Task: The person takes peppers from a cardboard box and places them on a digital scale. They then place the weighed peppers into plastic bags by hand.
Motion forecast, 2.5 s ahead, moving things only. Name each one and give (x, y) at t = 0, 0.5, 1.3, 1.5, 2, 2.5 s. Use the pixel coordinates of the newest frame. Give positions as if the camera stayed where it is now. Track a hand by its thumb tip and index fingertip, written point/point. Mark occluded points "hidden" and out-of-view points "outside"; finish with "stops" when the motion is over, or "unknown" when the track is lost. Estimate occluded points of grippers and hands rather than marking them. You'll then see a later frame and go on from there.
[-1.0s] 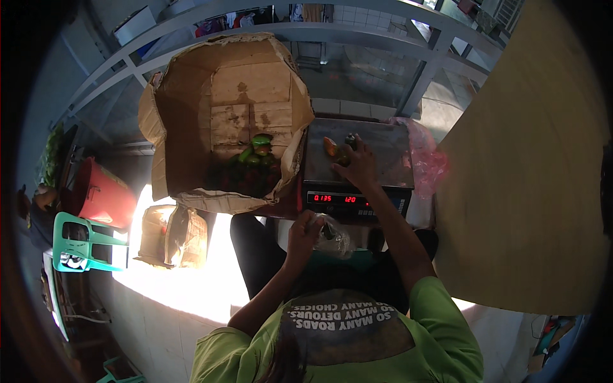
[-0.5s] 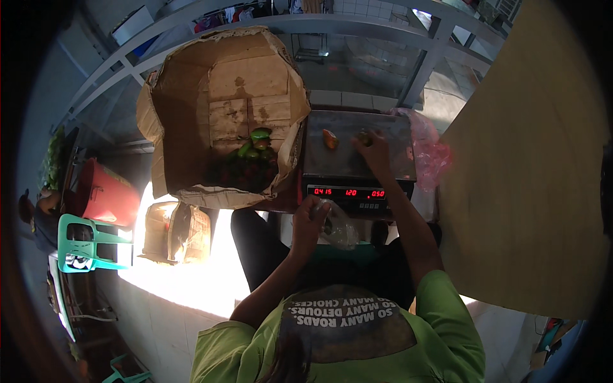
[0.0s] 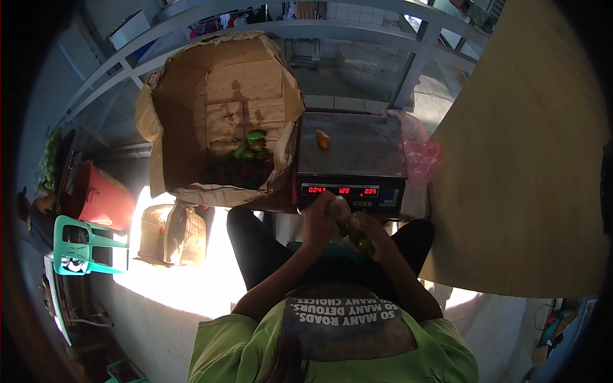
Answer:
clear plastic bag: (340, 213) (352, 207) (326, 203) (323, 199) (339, 202) (330, 206)
orange pepper: (323, 140) (323, 140) (323, 140) (330, 153) (355, 202) hidden
handful of green peppers: (359, 237) (344, 227) (316, 207) (313, 203) (331, 207) (321, 222)
left hand: (338, 201)/(336, 204) (364, 224)/(361, 220) (302, 195)/(304, 201) (298, 189)/(300, 196) (321, 189)/(322, 195) (308, 188)/(307, 187)
right hand: (355, 224)/(347, 226) (374, 202)/(362, 197) (339, 139)/(337, 136) (324, 143)/(319, 136) (365, 206)/(356, 184) (354, 203)/(354, 195)

